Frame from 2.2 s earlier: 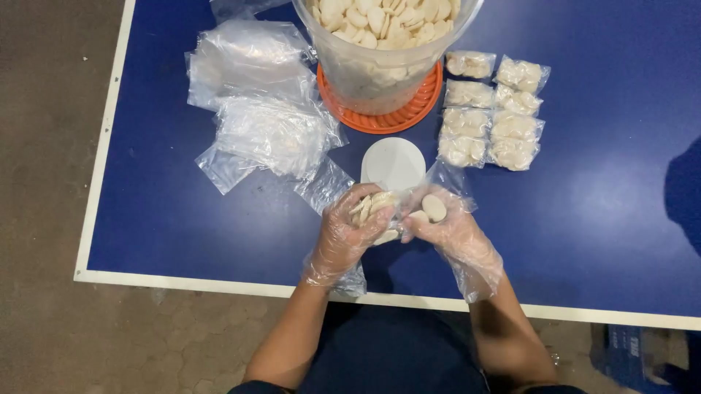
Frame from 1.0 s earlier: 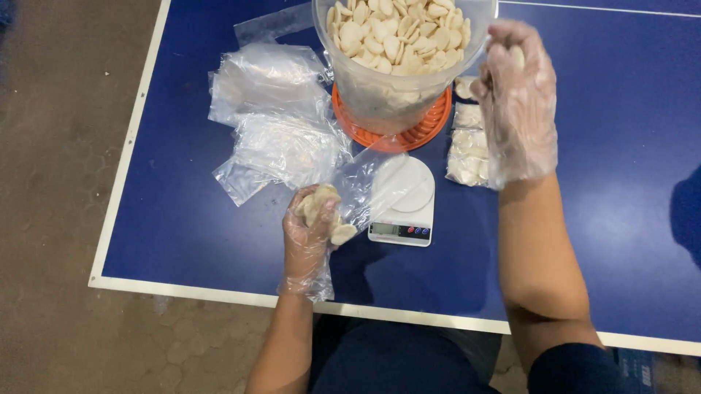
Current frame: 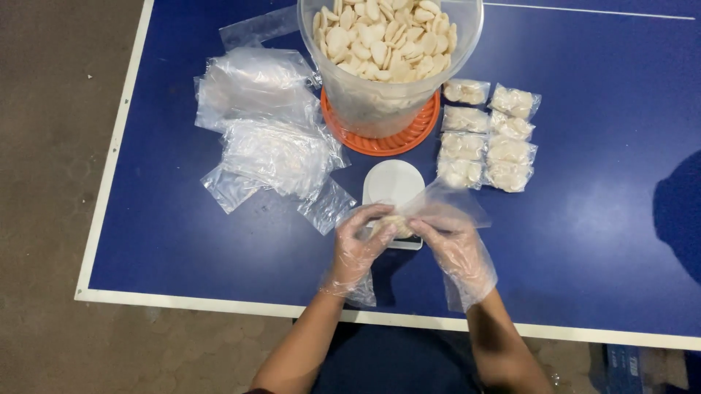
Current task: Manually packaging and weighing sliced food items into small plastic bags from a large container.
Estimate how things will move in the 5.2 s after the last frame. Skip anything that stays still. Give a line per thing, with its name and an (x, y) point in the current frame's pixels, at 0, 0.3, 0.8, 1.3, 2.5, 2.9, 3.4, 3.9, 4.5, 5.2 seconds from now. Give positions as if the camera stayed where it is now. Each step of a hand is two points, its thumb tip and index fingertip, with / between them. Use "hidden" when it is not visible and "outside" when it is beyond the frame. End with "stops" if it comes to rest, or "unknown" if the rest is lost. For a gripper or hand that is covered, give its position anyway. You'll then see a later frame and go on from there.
clear plastic bag of pale slices: (401, 222) (407, 227) (408, 236) (412, 248) (409, 251) (403, 242) (399, 202) stops
left hand: (400, 227)/(391, 209) (398, 224)/(395, 219) (411, 228)/(403, 220) (410, 241)/(409, 230) (409, 247)/(407, 222) (398, 251)/(394, 225) (387, 193)/(381, 187) (365, 182)/(367, 172) (328, 202)/(341, 210) (321, 225)/(282, 185)
right hand: (398, 221)/(405, 218) (408, 230)/(419, 219) (402, 240)/(409, 228) (435, 218)/(434, 208) (415, 261)/(406, 236) (407, 256)/(403, 240) (414, 196)/(413, 196) (463, 185)/(447, 195) (461, 209)/(461, 235) (445, 221)/(496, 195)

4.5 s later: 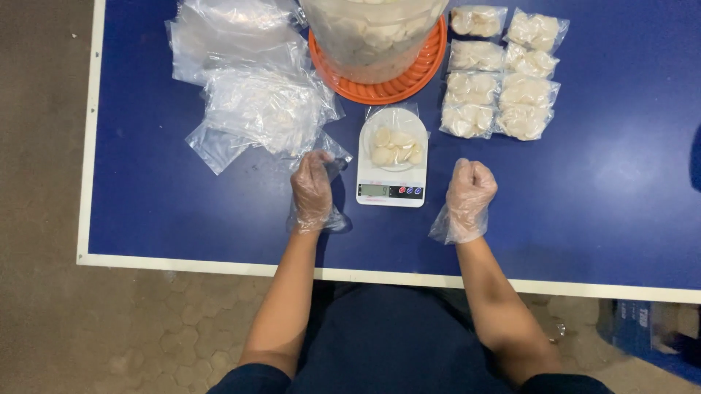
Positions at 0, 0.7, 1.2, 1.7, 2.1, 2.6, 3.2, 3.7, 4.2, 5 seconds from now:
clear plastic bag of pale slices: (395, 147) (395, 147) (395, 147) (394, 163) (383, 168) (397, 178) (394, 171) (400, 177) (401, 195) (406, 197)
left hand: (316, 154)/(332, 163) (305, 179)/(261, 136) (302, 161)/(331, 158) (345, 175)/(341, 148) (369, 176)/(362, 140) (393, 182)/(395, 151) (397, 168)/(391, 153) (394, 167)/(399, 163) (396, 186)/(395, 177) (393, 212)/(395, 151)
right hand: (467, 159)/(466, 188) (444, 171)/(504, 138) (395, 157)/(420, 120) (397, 177)/(423, 129) (397, 181)/(423, 127) (423, 153)/(440, 117) (398, 166)/(413, 171) (414, 169)/(425, 167) (404, 186)/(406, 171) (424, 195)/(417, 180)

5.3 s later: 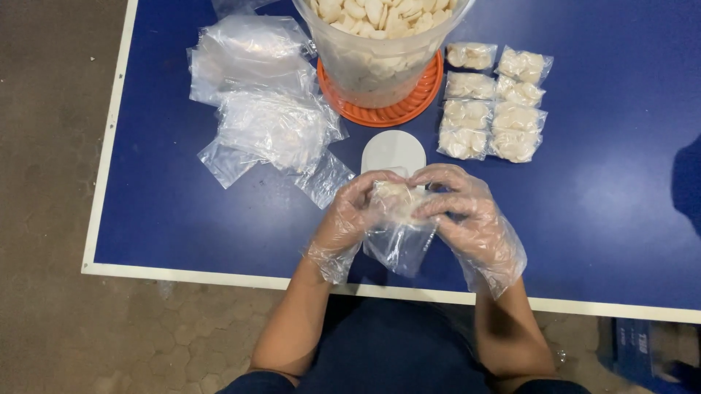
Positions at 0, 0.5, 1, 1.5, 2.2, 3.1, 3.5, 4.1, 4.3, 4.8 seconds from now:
left hand: (399, 201)/(399, 173) (401, 199)/(394, 186) (407, 221)/(397, 192) (391, 189)/(388, 174) (403, 211)/(401, 191) (393, 203)/(388, 186) (391, 212)/(380, 169) (411, 226)/(406, 199) (414, 225)/(410, 195) (401, 187)/(404, 193)
right hand: (422, 220)/(415, 217) (438, 231)/(434, 238) (409, 226)/(408, 202) (398, 207)/(405, 196) (392, 224)/(394, 172) (399, 224)/(414, 159) (392, 229)/(402, 169) (412, 209)/(407, 196) (408, 202)/(407, 189) (420, 225)/(414, 210)

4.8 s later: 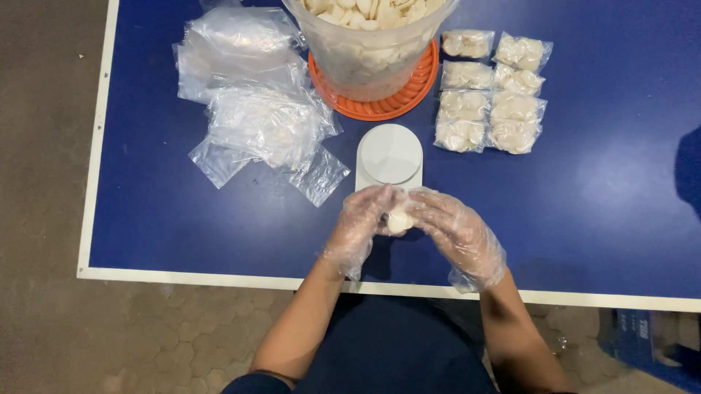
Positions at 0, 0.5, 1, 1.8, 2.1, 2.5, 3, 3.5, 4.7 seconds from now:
clear plastic bag of pale slices: (399, 217) (408, 228) (435, 203) (462, 157) (458, 153) (457, 160) stops
empty clear plastic bag: hidden hidden hidden hidden hidden hidden (287, 142) (295, 161) (354, 172)
left hand: (396, 185)/(400, 190) (410, 206)/(420, 207) (423, 199)/(416, 193) (342, 168)/(342, 158) (279, 172)/(273, 164) (304, 166)/(269, 149) (276, 149)/(274, 145) (282, 173)/(289, 176) (328, 188)/(354, 159)
right hand: (416, 224)/(410, 209) (420, 229)/(416, 214) (424, 220)/(435, 190) (470, 163)/(482, 149) (471, 158)/(493, 143) (504, 162)/(524, 154) (501, 167)/(510, 161) (494, 172)/(496, 164) (358, 184)/(368, 168)

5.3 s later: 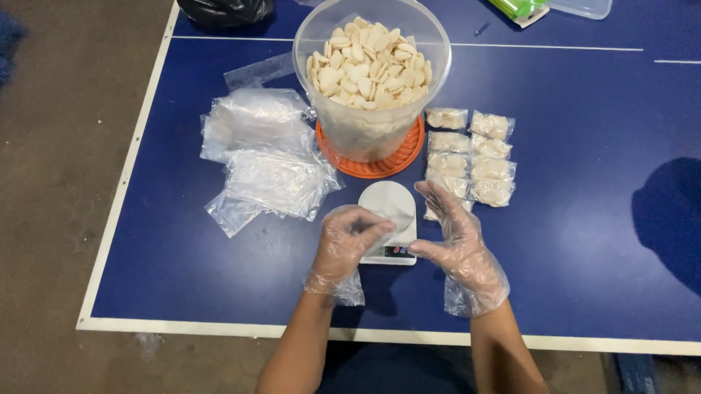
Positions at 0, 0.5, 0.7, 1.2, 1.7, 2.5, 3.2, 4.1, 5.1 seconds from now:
empty clear plastic bag: (383, 227) (398, 230) (400, 223) (402, 239) (404, 247) (403, 257) (386, 279) (398, 296) (396, 273)
left hand: (398, 226)/(387, 219) (400, 218)/(401, 216) (405, 226)/(394, 221) (404, 237)/(386, 234) (405, 232)/(403, 229) (404, 232)/(397, 233) (397, 236)/(405, 241) (420, 286)/(411, 280) (384, 238)/(422, 242)
right hand: (403, 252)/(426, 184) (416, 220)/(418, 198) (409, 235)/(434, 182) (406, 243)/(420, 208) (420, 226)/(425, 201) (407, 246)/(424, 225) (403, 250)/(403, 251) (412, 312)/(408, 313) (448, 264)/(433, 262)

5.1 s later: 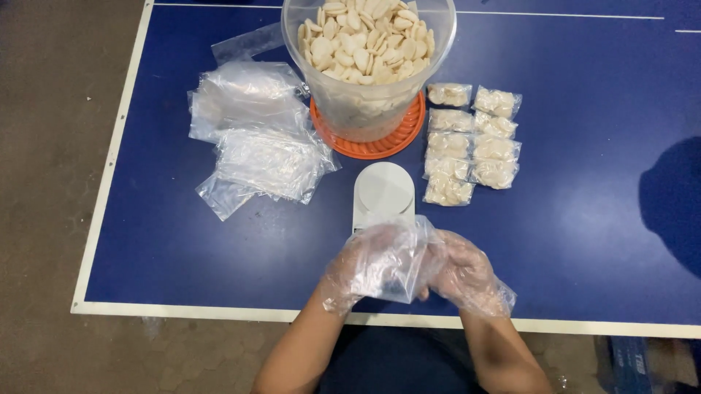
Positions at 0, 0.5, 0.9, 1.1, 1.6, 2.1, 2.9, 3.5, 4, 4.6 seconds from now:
empty clear plastic bag: (392, 260) (394, 255) (405, 267) (411, 260) (409, 236) (392, 231) (331, 178) (318, 140) stops
left hand: (380, 224)/(420, 228) (368, 214)/(397, 214) (409, 304)/(432, 241) (414, 297)/(427, 234) (406, 243)/(405, 205) (404, 253)/(397, 194) (340, 192)/(338, 154) (336, 142)/(313, 118) (340, 145)/(315, 116) (342, 148)/(323, 124)
right hand: (446, 252)/(431, 250) (431, 271)/(411, 258) (410, 286)/(414, 269) (438, 288)/(425, 249) (431, 238)/(422, 231) (403, 240)/(394, 225) (468, 239)/(464, 224) (416, 133)/(413, 114) (386, 59)/(352, 5) (369, 48)/(374, 26)

